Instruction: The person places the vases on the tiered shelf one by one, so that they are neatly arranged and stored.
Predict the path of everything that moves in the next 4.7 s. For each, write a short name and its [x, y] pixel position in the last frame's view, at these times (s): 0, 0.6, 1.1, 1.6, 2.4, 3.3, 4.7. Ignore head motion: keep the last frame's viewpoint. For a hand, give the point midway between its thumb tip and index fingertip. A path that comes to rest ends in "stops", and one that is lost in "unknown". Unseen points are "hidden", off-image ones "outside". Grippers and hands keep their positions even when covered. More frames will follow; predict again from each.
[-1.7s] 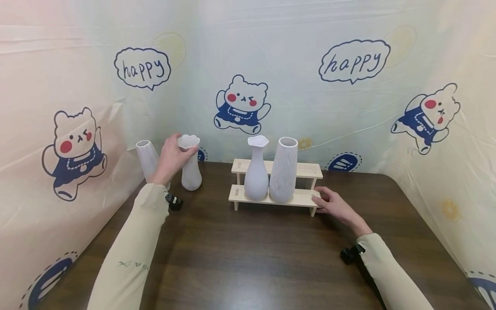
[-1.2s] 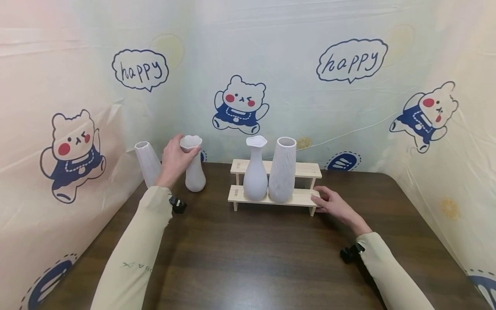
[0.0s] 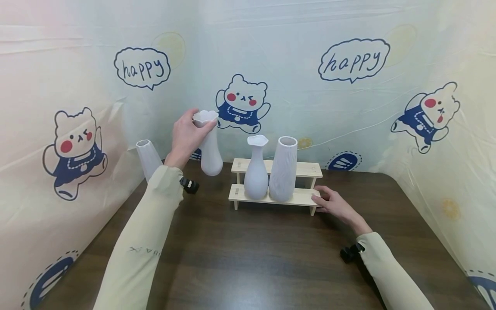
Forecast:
white vase with wide scalloped rim: [210, 145] [224, 135] [239, 132] [257, 129] [286, 130] [308, 141] [308, 141]
left hand: [200, 115] [214, 102] [232, 99] [252, 100] [283, 104] [310, 111] [306, 108]

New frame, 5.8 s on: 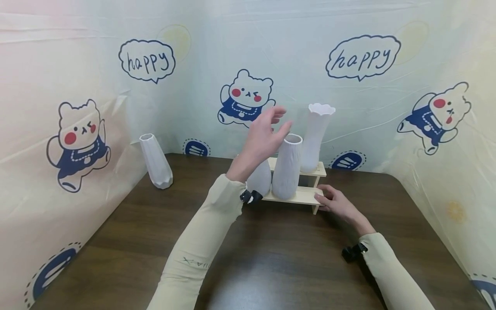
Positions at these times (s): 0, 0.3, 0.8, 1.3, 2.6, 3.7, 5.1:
left hand: [282, 117] [268, 124] [240, 130] [216, 138] [149, 145] [139, 149] [146, 153]

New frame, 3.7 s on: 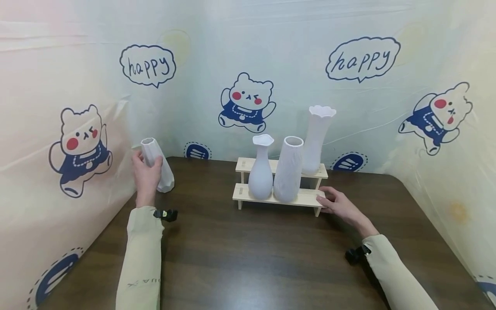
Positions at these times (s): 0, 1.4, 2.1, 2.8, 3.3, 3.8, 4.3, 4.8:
white faceted tapered vase: [157, 164] [158, 166] [160, 165] [164, 161] [168, 158] [175, 152] [187, 147] [206, 136]
left hand: [140, 153] [148, 157] [150, 155] [153, 151] [157, 148] [163, 143] [176, 139] [196, 126]

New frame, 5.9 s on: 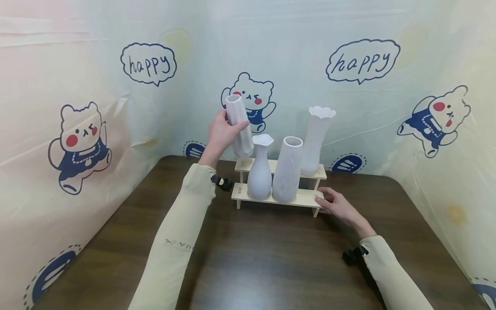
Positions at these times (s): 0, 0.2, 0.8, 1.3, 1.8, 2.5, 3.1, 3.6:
white faceted tapered vase: [239, 127] [245, 125] [263, 122] [273, 126] [277, 132] [281, 134] stops
left hand: [233, 116] [239, 114] [258, 110] [267, 114] [274, 120] [277, 121] [273, 115] [256, 118]

